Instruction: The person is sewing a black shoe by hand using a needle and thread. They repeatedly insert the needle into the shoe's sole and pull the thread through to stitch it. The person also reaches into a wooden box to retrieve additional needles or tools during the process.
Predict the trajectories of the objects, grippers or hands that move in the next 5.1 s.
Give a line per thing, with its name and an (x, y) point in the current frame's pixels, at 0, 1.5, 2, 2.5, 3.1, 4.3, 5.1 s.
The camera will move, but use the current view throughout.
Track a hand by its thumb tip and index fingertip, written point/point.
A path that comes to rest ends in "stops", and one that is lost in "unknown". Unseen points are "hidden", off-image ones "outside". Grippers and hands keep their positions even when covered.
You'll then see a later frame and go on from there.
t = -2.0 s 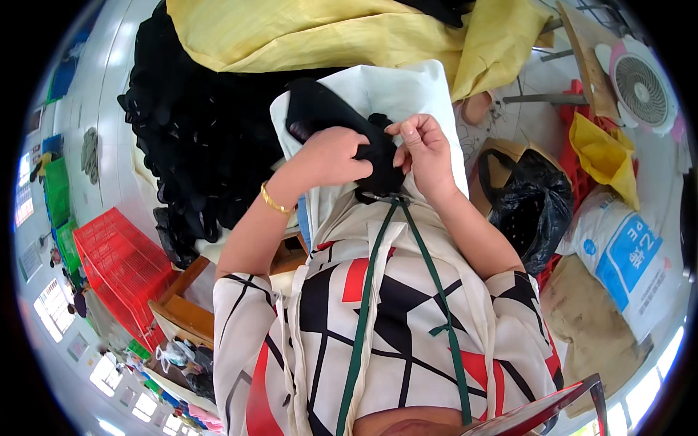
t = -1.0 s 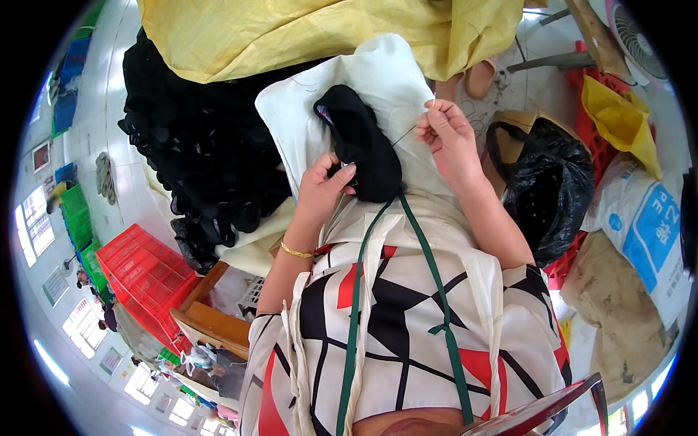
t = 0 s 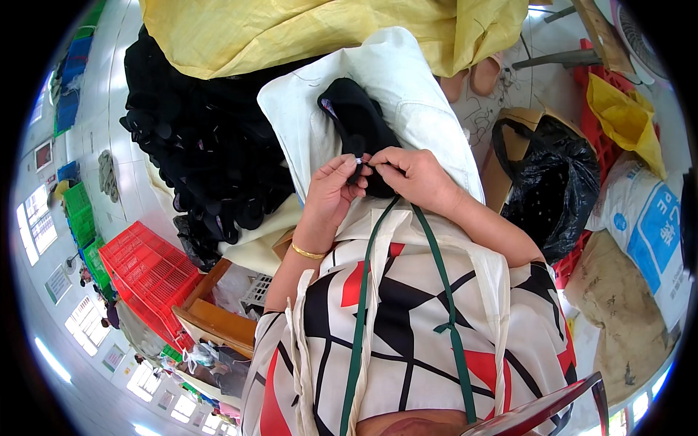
black cloth shoe upper: (361, 134) (356, 131) (348, 133) (347, 137) (351, 138) (348, 135) (347, 129)
sewing needle with black thread: (365, 163) hidden (368, 144) (352, 194) (384, 169) (360, 178) (339, 176)
left hand: (351, 159)/(363, 157) (377, 168)/(377, 163) (357, 178)/(354, 170) (359, 196)/(357, 186) (356, 195)/(355, 187) (354, 196)/(354, 191) (348, 196)/(349, 187)
right hand: (381, 167)/(375, 162) (381, 135)/(372, 127) (372, 155)/(368, 148) (359, 192)/(364, 188) (392, 164)/(386, 163) (369, 176)/(366, 172) (342, 172)/(347, 168)

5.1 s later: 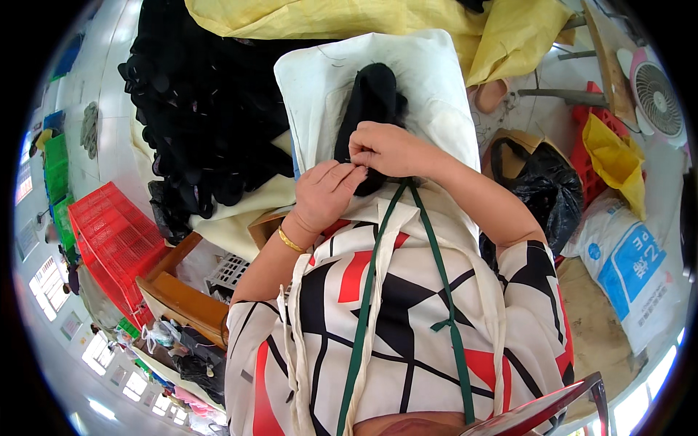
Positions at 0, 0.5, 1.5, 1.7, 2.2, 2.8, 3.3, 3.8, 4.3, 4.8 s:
black cloth shoe upper: (371, 113) (373, 127) (372, 123) (372, 124) (371, 123) (372, 119) (371, 115) (366, 131) (361, 136) (352, 118)
sewing needle with black thread: (351, 159) (403, 94) (372, 171) (371, 170) (365, 168) (358, 141) (353, 121) (342, 111) (353, 77) (350, 94)
left hand: (357, 181)/(362, 172) (363, 178)/(365, 167) (359, 177)/(356, 168) (359, 177)/(356, 168) (358, 177)/(357, 168) (355, 187)/(362, 172) (358, 180)/(358, 167) (357, 177)/(354, 169) (358, 173)/(346, 169) (338, 175)/(321, 169)
right hand: (356, 155)/(360, 153) (416, 93)/(408, 100) (389, 178)/(382, 171) (387, 178)/(387, 176) (381, 183)/(382, 173) (363, 157)/(366, 158) (351, 123)/(355, 138) (344, 109)/(345, 120) (361, 77)/(356, 84) (359, 101)/(355, 112)

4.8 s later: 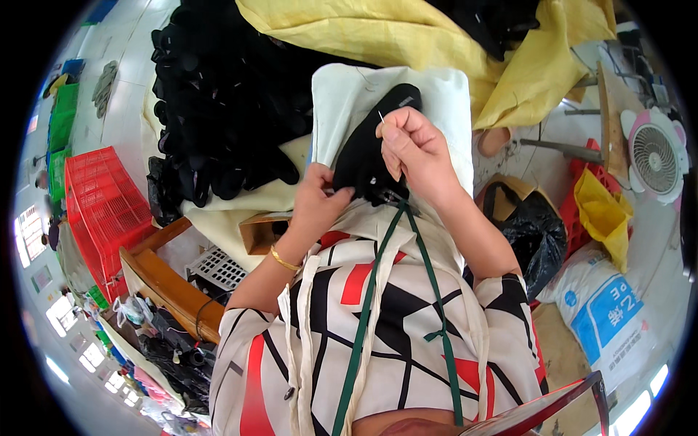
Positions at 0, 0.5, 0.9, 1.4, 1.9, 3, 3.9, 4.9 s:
black cloth shoe upper: (369, 140) (337, 162) (342, 156) (349, 157) (351, 152) (346, 157) stops
sewing needle with black thread: (381, 118) (360, 116) (366, 133) (373, 153) (348, 174) (344, 133) stops
left hand: (345, 190)/(331, 181) (322, 109)/(346, 101) (340, 100)/(323, 117) (349, 103)/(330, 117) (369, 128)/(337, 113) (334, 123)/(331, 127) (332, 120)/(333, 125) (335, 118)/(339, 122)
right hand: (388, 126)/(381, 135) (371, 126)/(372, 119) (363, 139)/(380, 144) (375, 164)/(388, 174) (355, 186)/(354, 180) (352, 146)/(352, 147) (354, 141)/(358, 137) (354, 132)/(357, 126)

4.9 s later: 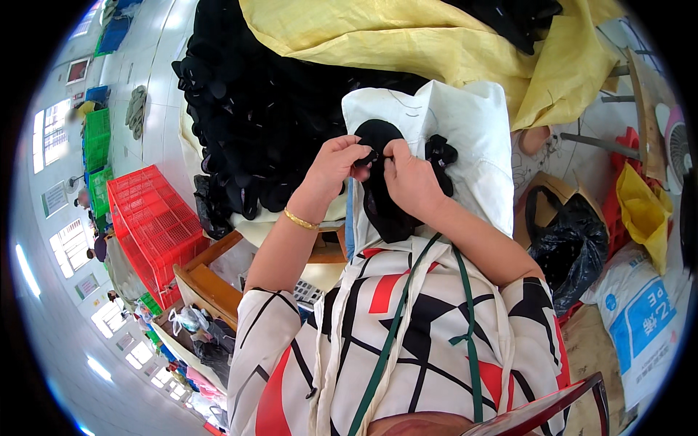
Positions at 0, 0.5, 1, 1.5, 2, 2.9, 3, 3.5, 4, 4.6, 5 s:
black cloth shoe upper: (381, 185) (387, 187) (387, 182) (390, 184) (380, 174) (406, 222) (408, 217) (418, 214) (414, 217) stops
sewing needle with black thread: (382, 158) (412, 133) (446, 107) (409, 155) (418, 178) (436, 194) (443, 176) (443, 244) (434, 186) (439, 188) (438, 168)
left hand: (368, 147)/(372, 150) (372, 149)/(373, 151) (374, 149)/(372, 153) (377, 169)/(379, 148) (370, 156)/(386, 141) (423, 188)/(433, 175) (422, 188)/(431, 173) (442, 194)/(426, 197) (426, 195)/(418, 193) (420, 190)/(418, 191) (423, 195)/(412, 195)
right hand: (388, 159)/(390, 153) (375, 137)/(380, 137) (445, 105)/(439, 114) (410, 162)/(426, 160) (422, 188)/(438, 192) (434, 187)/(431, 185) (454, 178)/(451, 170) (454, 242)/(453, 242) (447, 191)/(449, 189) (445, 188)/(445, 183) (450, 181)/(451, 174)

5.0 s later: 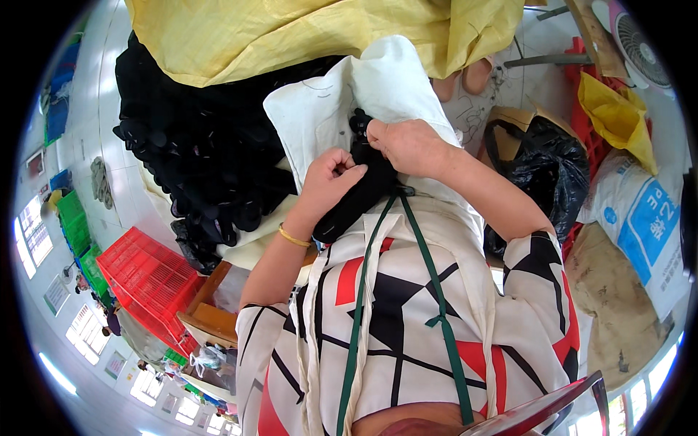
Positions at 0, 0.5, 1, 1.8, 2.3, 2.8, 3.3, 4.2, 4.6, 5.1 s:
black cloth shoe upper: (358, 194) (361, 191) (363, 193) (362, 188) (361, 183) (360, 183) (352, 186) (348, 198) (354, 214) (350, 209)
sewing needle with black thread: (368, 138) (375, 140) (389, 146) hidden hidden hidden (368, 194) (368, 200) (365, 208) (359, 198)
small metal thread snips: (404, 190) (404, 190) (404, 190) (424, 183) (385, 174) (381, 171) (393, 185) (414, 210) (414, 210) hidden
left hand: (361, 171)/(351, 173) (363, 160)/(350, 158) (380, 176)/(375, 143) (400, 224)/(392, 218) (402, 227)/(395, 219) (400, 226)/(393, 220) (382, 198)/(388, 205) (372, 209)/(368, 200) (364, 213)/(368, 206) (357, 198)/(358, 198)
right hand: (384, 148)/(382, 141) (386, 142)/(385, 139) (397, 147)/(394, 147) (423, 188)/(422, 176) (392, 182)/(398, 173) (386, 177)/(398, 171) (379, 191)/(373, 194) (377, 178)/(382, 166) (380, 190)/(392, 187) (377, 184)/(384, 180)

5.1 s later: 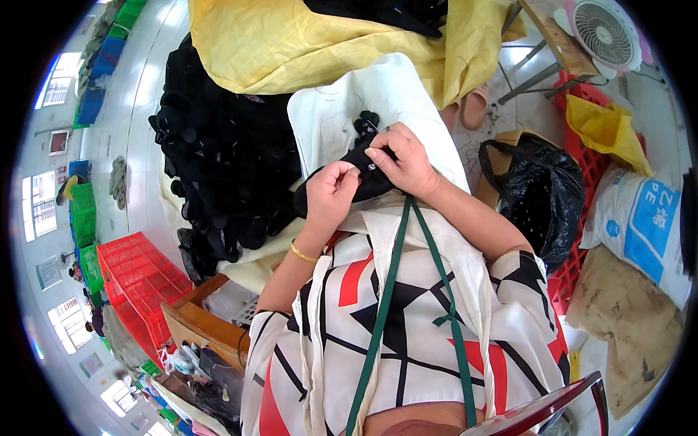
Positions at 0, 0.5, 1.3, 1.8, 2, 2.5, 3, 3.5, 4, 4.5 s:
black cloth shoe upper: (347, 178) (358, 173) (354, 175) (354, 177) (353, 178) (357, 174) (346, 161) (350, 163) (342, 109) (351, 109)
sewing needle with black thread: (357, 172) (363, 161) (367, 162) (370, 163) (369, 164) (414, 153) hidden hidden hidden hidden
small metal thread snips: hidden hidden (391, 165) (384, 163) (384, 164) (432, 187) stops
left hand: (355, 171)/(355, 173) (361, 160)/(363, 162) (364, 163)/(365, 165) (366, 165)/(367, 165) (367, 166)/(367, 165) (374, 173)/(370, 172) (342, 166)/(348, 167) (356, 167)/(354, 176) (340, 116)/(347, 108) (344, 119)/(343, 119)
right hand: (371, 152)/(378, 147) (394, 181)/(412, 177) (394, 171)/(399, 159) (386, 171)/(397, 167) (390, 170)/(397, 169) (409, 162)/(426, 154) (374, 159)/(384, 158) (387, 153)/(394, 165) (378, 113)/(386, 116) (387, 98)/(392, 110)

